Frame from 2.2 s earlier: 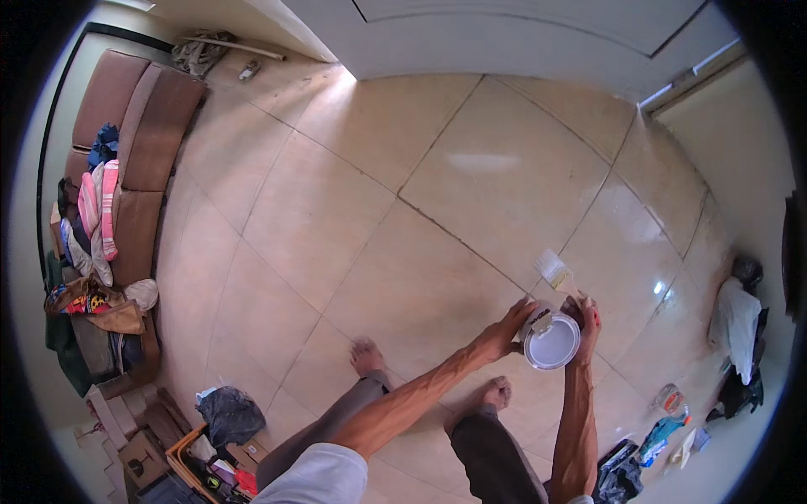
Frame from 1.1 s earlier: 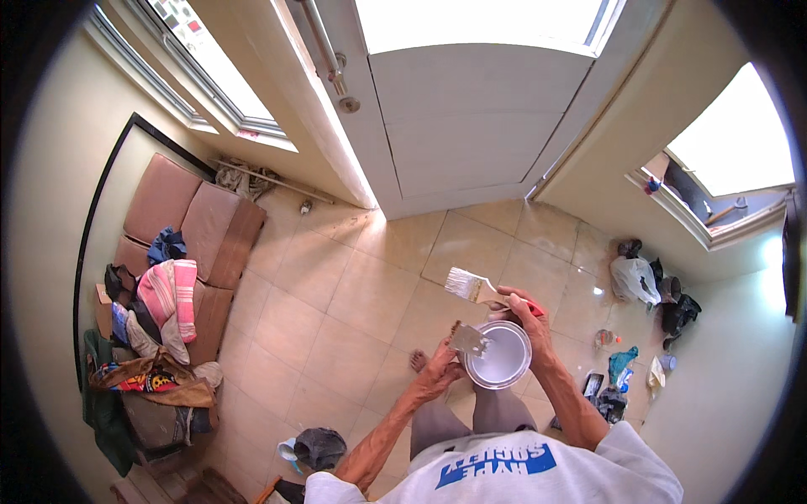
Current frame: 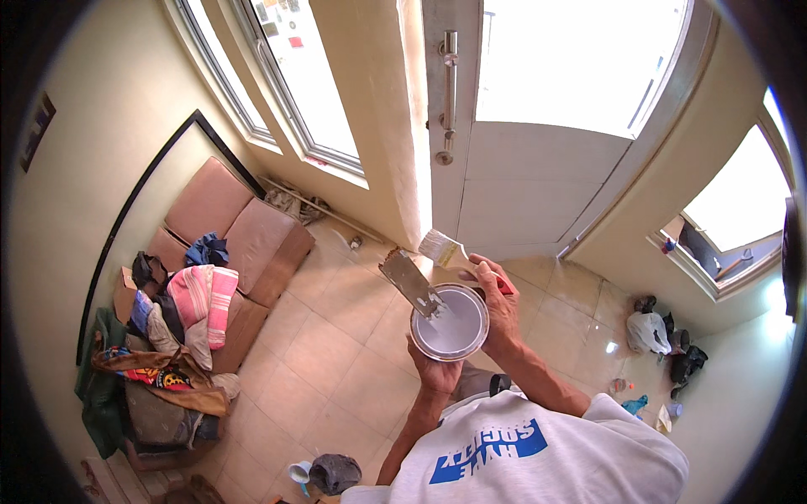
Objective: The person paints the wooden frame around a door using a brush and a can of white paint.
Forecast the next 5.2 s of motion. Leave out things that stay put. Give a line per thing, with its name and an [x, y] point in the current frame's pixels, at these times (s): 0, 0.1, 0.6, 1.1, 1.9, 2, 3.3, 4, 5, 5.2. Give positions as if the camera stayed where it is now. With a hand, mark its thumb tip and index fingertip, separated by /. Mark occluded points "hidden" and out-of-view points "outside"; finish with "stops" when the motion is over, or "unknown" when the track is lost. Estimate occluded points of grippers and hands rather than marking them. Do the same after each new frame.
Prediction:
open can of white paint with stir stick: [449, 323] [440, 309] [419, 263] [400, 238] [409, 204] [409, 204] [406, 201] [402, 195] [401, 148] [389, 154]
paintbrush with red-tipped handle: [460, 260] [453, 243] [449, 197] [476, 206] [439, 132] [429, 128] [423, 155] [431, 192] [420, 115] [430, 101]
left hand: [405, 334]/[431, 309] [397, 320]/[423, 297] [390, 254]/[417, 240] [375, 218]/[403, 215] [376, 189]/[405, 189] [376, 189]/[405, 189] [375, 185]/[403, 185] [371, 183]/[399, 182] [368, 145]/[399, 143] [359, 150]/[389, 147]
right hand: [485, 263]/[473, 257] [475, 248]/[465, 243] [456, 200]/[457, 196] [489, 203]/[488, 205] [449, 120]/[456, 123] [436, 118]/[443, 121] [436, 144]/[438, 149] [452, 189]/[448, 188] [418, 137]/[419, 113] [429, 118]/[429, 96]

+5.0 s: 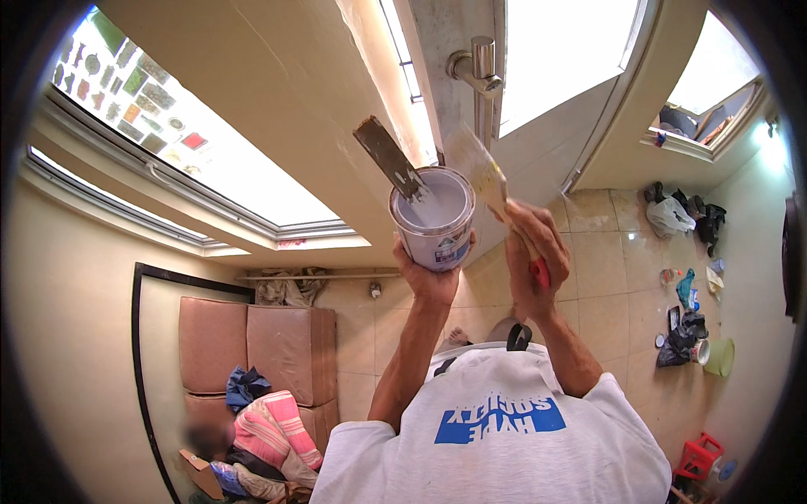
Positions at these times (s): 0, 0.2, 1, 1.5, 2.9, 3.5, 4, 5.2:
open can of white paint with stir stick: [434, 217] [423, 231] [413, 271] [428, 286] [411, 298] [402, 303] [388, 309] [384, 309]
paintbrush with red-tipped handle: [499, 202] [488, 166] [468, 174] [469, 183] [461, 197] [459, 201] [444, 193] [444, 175]
left hand: [394, 235]/[423, 209] [386, 247]/[414, 220] [383, 283]/[409, 252] [397, 299]/[420, 267] [381, 308]/[403, 279] [374, 314]/[397, 285] [361, 318]/[385, 292] [358, 327]/[381, 290]
right hand: [507, 232]/[509, 206] [492, 189]/[491, 162] [470, 194]/[469, 168] [470, 200]/[468, 172] [468, 219]/[463, 198] [452, 225]/[452, 199] [429, 213]/[436, 189] [433, 197]/[437, 171]

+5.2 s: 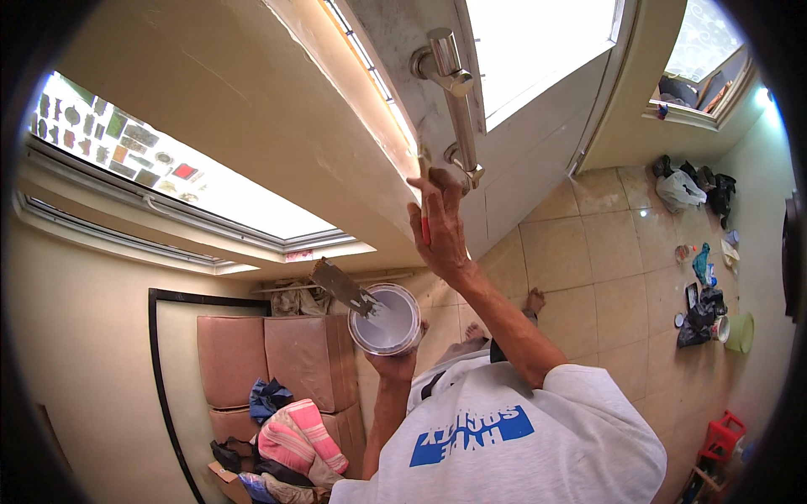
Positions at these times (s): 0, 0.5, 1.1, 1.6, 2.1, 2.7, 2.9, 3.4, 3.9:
open can of white paint with stir stick: [385, 320] [383, 320] [379, 321] [379, 319] [379, 321] [373, 329] stops
paintbrush with red-tipped handle: [425, 183] [429, 181] [418, 146] [433, 170] [451, 195] [436, 190] [437, 183] [430, 167] [421, 180]
left hand: [360, 341]/[382, 301] [359, 336]/[379, 302] [354, 331]/[372, 303] [358, 336]/[377, 301] [352, 332]/[373, 303] [348, 347]/[368, 310] stops
right hand: [417, 206]/[416, 180] [416, 205]/[416, 176] [406, 171]/[405, 141] [423, 191]/[417, 161] [437, 212]/[443, 187] [423, 216]/[441, 176] [418, 207]/[440, 167] [407, 191]/[434, 155] [409, 205]/[428, 168]

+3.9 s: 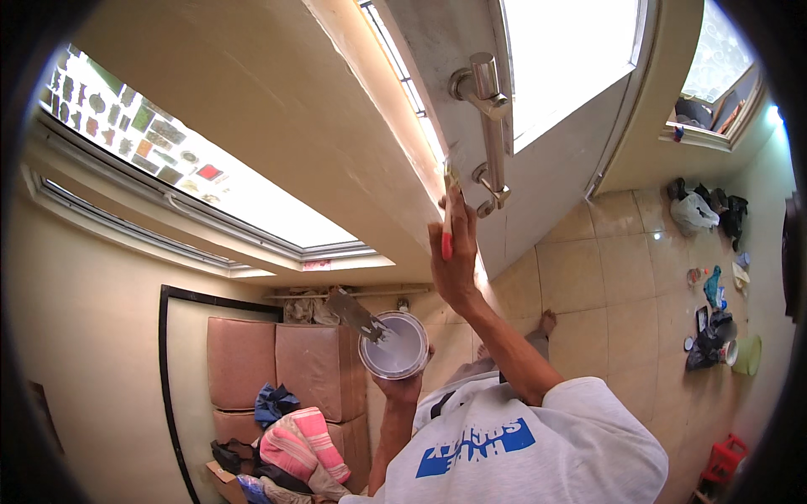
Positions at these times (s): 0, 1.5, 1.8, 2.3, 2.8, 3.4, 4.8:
open can of white paint with stir stick: [393, 345] [399, 339] [396, 339] [395, 337] [397, 336] [398, 337] [409, 329]
paintbrush with red-tipped handle: [450, 199] [470, 155] [450, 133] [456, 145] [473, 167] [478, 170] [467, 9]
left hand: [366, 361]/[388, 327] [369, 355]/[392, 321] [371, 360]/[390, 322] [372, 357]/[393, 320] [371, 352]/[393, 320] [370, 354]/[391, 320] [380, 346]/[395, 316]
right hand: [437, 223]/[457, 188] [472, 189]/[473, 151] [444, 168]/[448, 121] [457, 181]/[456, 141] [472, 193]/[469, 155] [473, 191]/[476, 153] outside

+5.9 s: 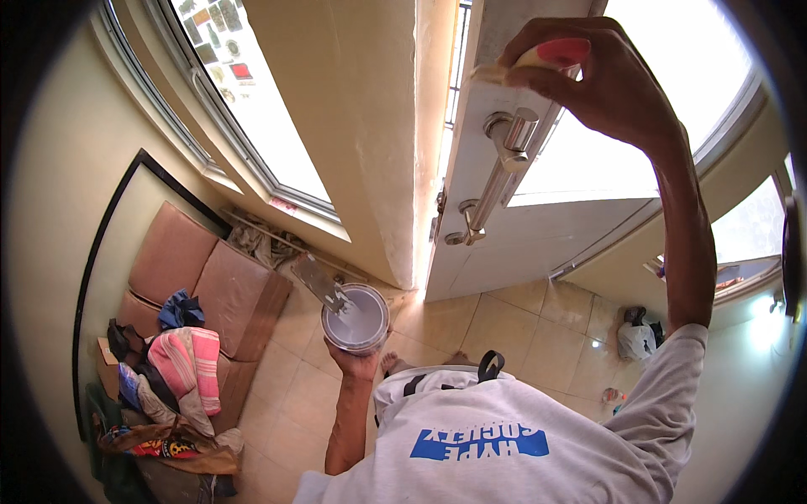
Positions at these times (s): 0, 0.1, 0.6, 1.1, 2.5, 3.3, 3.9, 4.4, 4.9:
paintbrush with red-tipped handle: [527, 67] [515, 78] [550, 72] [588, 77] [604, 109] [607, 112] [602, 108] [638, 105] [604, 88]
right hand: [513, 80]/[508, 70] [512, 83]/[509, 73] [544, 78]/[545, 72] [598, 82]/[590, 68] [620, 113]/[609, 96] [617, 122]/[604, 103] [616, 114]/[605, 98] [653, 112]/[642, 93] [633, 89]/[619, 72]

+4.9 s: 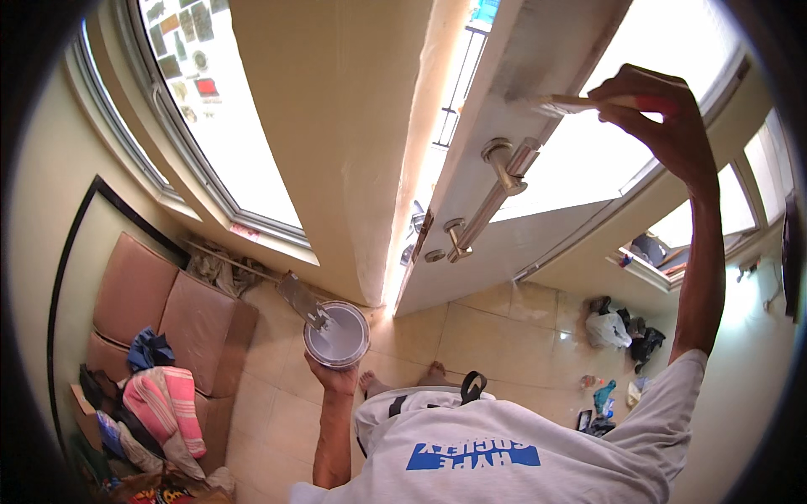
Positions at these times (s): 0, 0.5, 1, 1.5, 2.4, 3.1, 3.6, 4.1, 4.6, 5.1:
open can of white paint with stir stick: [337, 335] [341, 332] [394, 310] [398, 300] [415, 289] [445, 268] [400, 312] [383, 320] [383, 318] [373, 316]
paintbrush with red-tipped handle: [585, 103] [609, 102] [429, 304] [475, 270] [503, 274] [583, 222] [630, 83] [601, 102] [582, 53] [552, 72]
left hand: [304, 342]/[322, 319] [307, 340]/[329, 311] [340, 316]/[373, 293] [346, 309]/[380, 284] [359, 313]/[396, 275] [390, 315]/[423, 260] [352, 348]/[374, 303] [339, 345]/[357, 310] [338, 340]/[358, 307] [332, 338]/[349, 305]
right hand: [611, 103]/[599, 89] [634, 114]/[622, 93] [431, 313]/[420, 299] [496, 270]/[484, 255] [548, 297]/[525, 272] [575, 269]/[596, 265] [631, 96]/[627, 79] [613, 103]/[606, 87] [591, 68]/[579, 54] [566, 70]/[555, 61]

